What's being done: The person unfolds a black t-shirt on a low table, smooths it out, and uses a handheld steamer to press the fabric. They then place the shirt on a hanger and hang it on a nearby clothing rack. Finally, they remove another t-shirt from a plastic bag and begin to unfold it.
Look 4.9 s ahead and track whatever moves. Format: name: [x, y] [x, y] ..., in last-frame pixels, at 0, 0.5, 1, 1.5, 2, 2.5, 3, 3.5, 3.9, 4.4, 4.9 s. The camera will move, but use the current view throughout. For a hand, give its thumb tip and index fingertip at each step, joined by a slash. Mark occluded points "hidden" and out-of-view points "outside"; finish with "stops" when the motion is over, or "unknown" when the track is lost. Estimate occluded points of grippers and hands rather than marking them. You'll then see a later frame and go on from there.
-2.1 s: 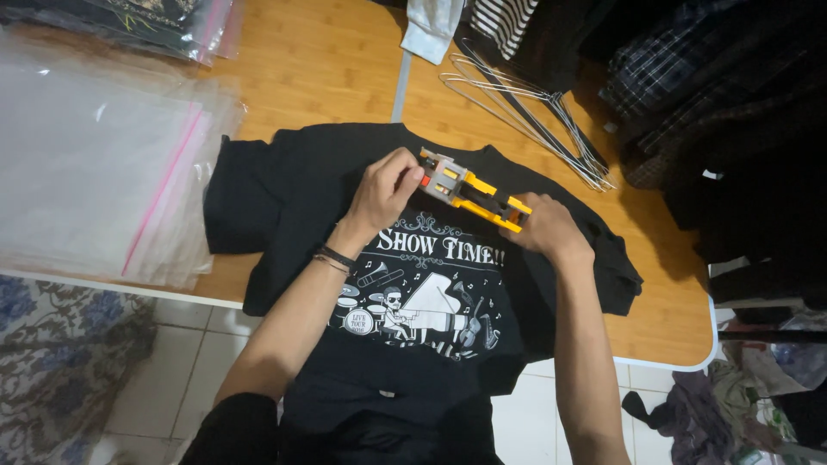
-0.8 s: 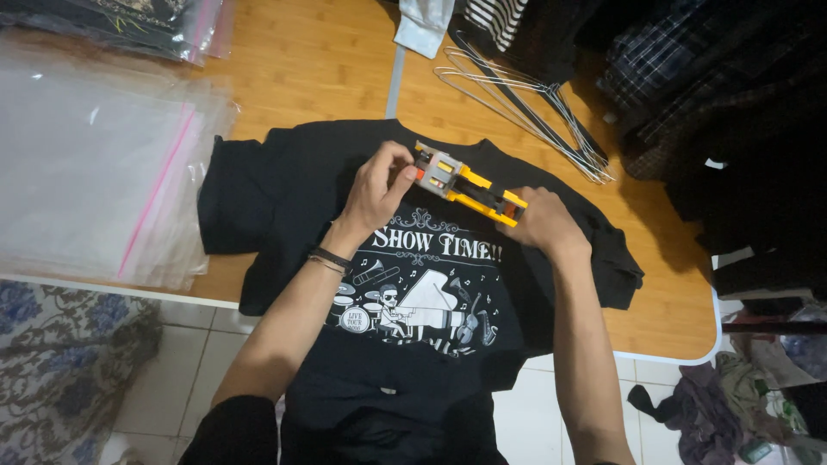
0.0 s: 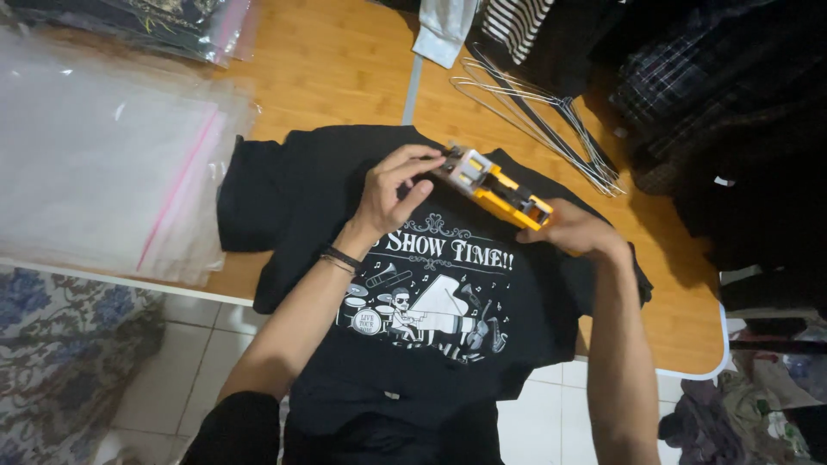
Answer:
yellow price label gun: [498, 191] [511, 173] [499, 180] [498, 180] [473, 204] [461, 195] [456, 194] [498, 202] [650, 216] [678, 219] [673, 213]
left hand: [431, 182]/[441, 162] [437, 189]/[435, 172] [438, 187]/[435, 168] [434, 189]/[434, 165] [428, 190]/[433, 161] [424, 192]/[424, 143] [423, 191]/[423, 144] [425, 191]/[427, 155] [427, 187]/[431, 152] [429, 185]/[433, 157] [428, 186]/[433, 159]
right hand: [520, 242]/[521, 228] [512, 223]/[501, 223] [496, 232]/[486, 232] [495, 233]/[485, 234] [469, 256]/[463, 258] [447, 239]/[446, 249] [442, 238]/[443, 252] [488, 255]/[492, 249] [626, 261]/[655, 265] [652, 260]/[689, 255] [653, 254]/[692, 246]

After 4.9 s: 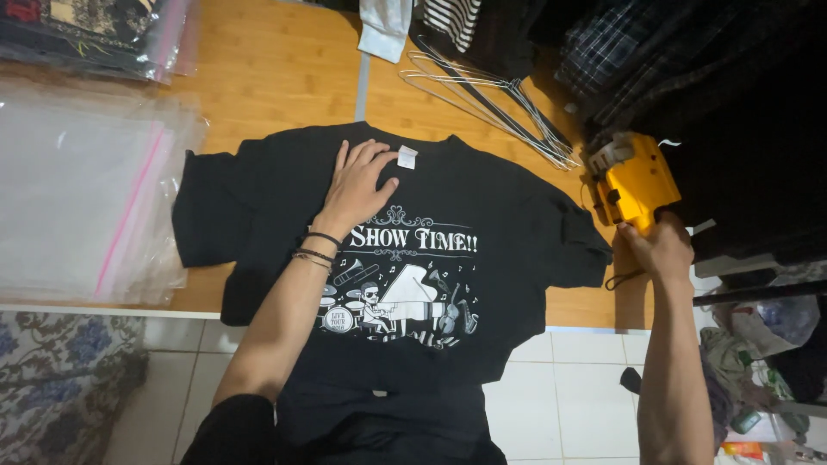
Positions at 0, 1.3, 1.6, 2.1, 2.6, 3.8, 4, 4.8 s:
silver wire hanger: hidden hidden hidden hidden [489, 108] [496, 94] [494, 89] [567, 57]
right hand: [622, 227]/[658, 214] [560, 209]/[572, 194] [589, 202]/[596, 188] [558, 174]/[551, 160] [514, 144]/[549, 132] [515, 131]/[551, 114] [513, 130]/[550, 113] [549, 119]/[595, 115]

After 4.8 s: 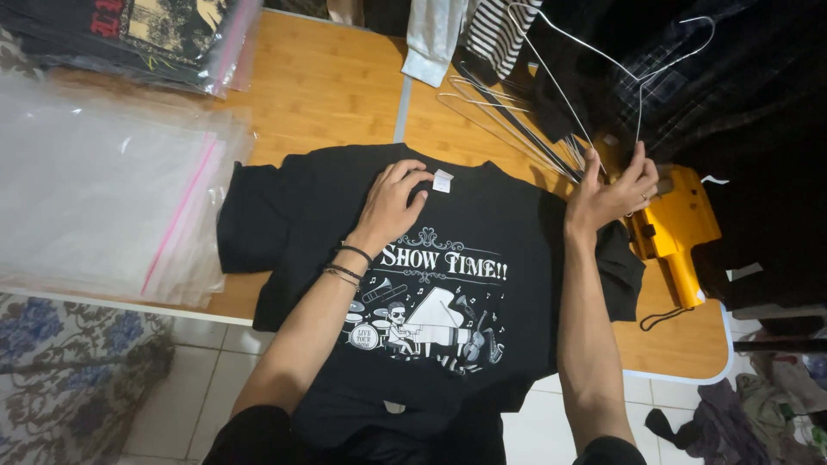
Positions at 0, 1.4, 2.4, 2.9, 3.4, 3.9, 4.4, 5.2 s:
silver wire hanger: [611, 88] [455, 166] [467, 192] [559, 145] [574, 106] [453, 123] [479, 155] [509, 180]
left hand: [424, 195]/[430, 180] [428, 180]/[379, 125] [445, 207]/[449, 162] [429, 199]/[435, 175] [429, 206]/[427, 202] [424, 215]/[423, 210] [401, 180]/[394, 179] [394, 167]/[385, 167]
right hand: [591, 147]/[640, 145] [534, 158]/[516, 153] [485, 171]/[482, 182] [587, 145]/[567, 157] [605, 89]/[575, 97] [481, 100]/[472, 118] [493, 144]/[489, 161] [528, 179]/[518, 188]

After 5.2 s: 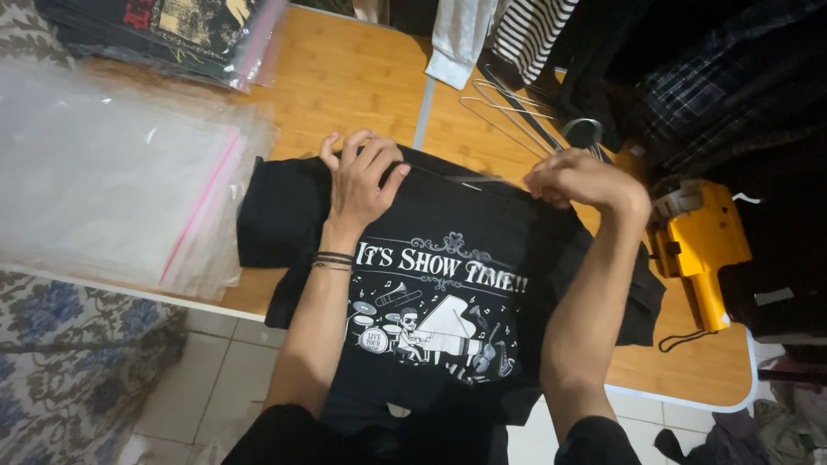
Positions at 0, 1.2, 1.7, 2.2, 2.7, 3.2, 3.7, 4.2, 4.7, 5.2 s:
black "It's Show Time" t-shirt: [442, 279] [442, 279] [442, 278] [446, 273] [445, 268] [473, 255] [478, 239] [495, 225] [521, 98] hidden
silver wire hanger: [523, 181] [492, 133] [481, 130] [479, 109] [501, 96] outside outside outside outside hidden
left hand: [408, 166]/[399, 165] [386, 148]/[386, 141] [388, 147]/[385, 146] [377, 140]/[373, 139] [379, 132]/[368, 119] [415, 73]/[390, 61] [455, 60]/[437, 50] [475, 112]/[496, 98] outside unknown
right hand: [544, 180]/[533, 190] [495, 117]/[494, 123] [479, 127]/[481, 118] [546, 156]/[561, 162] [586, 135]/[591, 123] [716, 60]/[725, 39] [716, 47]/[725, 58] [684, 1]/outside outside unknown

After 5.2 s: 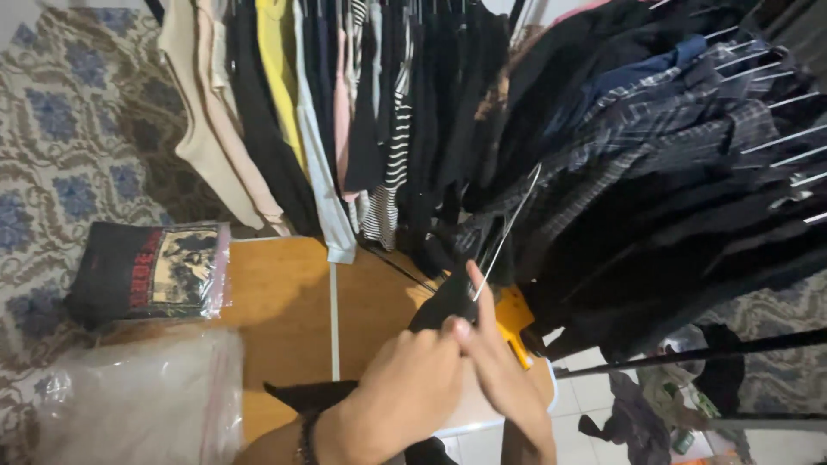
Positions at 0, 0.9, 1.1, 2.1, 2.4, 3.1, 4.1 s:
black "It's Show Time" t-shirt: [446, 310] [816, 235] [824, 208] [680, 125] [688, 121] [545, 94] [499, 81]
silver wire hanger: [488, 271] [602, 138] [604, 132] [613, 64] [576, 44] outside outside
left hand: [456, 348]/[446, 350] [502, 75]/[496, 51] [463, 68]/[461, 42] [444, 71]/[447, 38] [486, 86]/[476, 37] [465, 72]/[464, 50] [447, 101]/[422, 87]
right hand: [463, 327]/[473, 268] [599, 208]/[576, 154] [606, 200]/[586, 147] [608, 105]/[591, 79] [586, 61]/[566, 39] outside [464, 24]/outside

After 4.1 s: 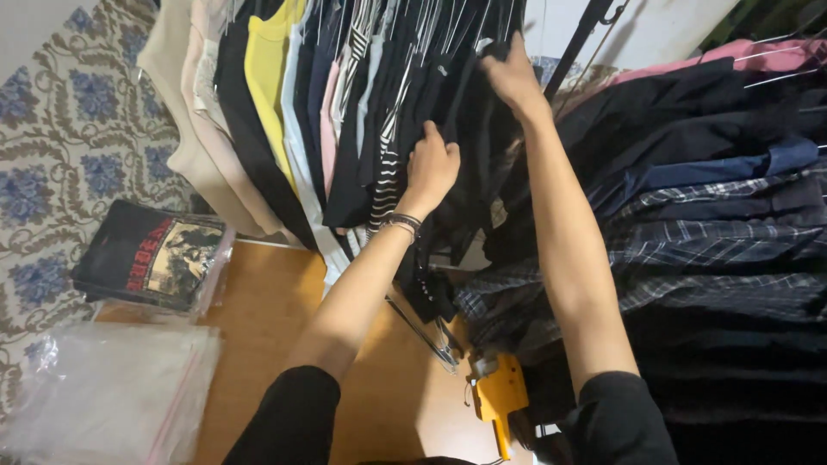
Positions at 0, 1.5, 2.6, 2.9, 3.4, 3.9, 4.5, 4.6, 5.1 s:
black "It's Show Time" t-shirt: [481, 149] [538, 175] [538, 175] [538, 175] [538, 175] [538, 175] hidden hidden hidden
black garment on a hanger: hidden hidden [498, 160] [498, 160] [498, 160] [498, 160] [505, 150] [513, 145] [465, 214]
left hand: [450, 143]/[427, 122] [489, 224]/[496, 201] [453, 181]/[441, 152] [442, 186]/[444, 155] [449, 203]/[449, 173] [439, 215]/[457, 202] [424, 222]/[449, 214] [426, 221]/[450, 212] [487, 109]/[478, 101]
right hand: [488, 58]/[514, 29] [527, 135]/[562, 116] [519, 166]/[529, 157] [490, 159]/[508, 138] [509, 96]/[519, 87] [510, 91]/[512, 94] [527, 70]/[528, 47] [545, 59]/[548, 41] [474, 69]/[490, 54]

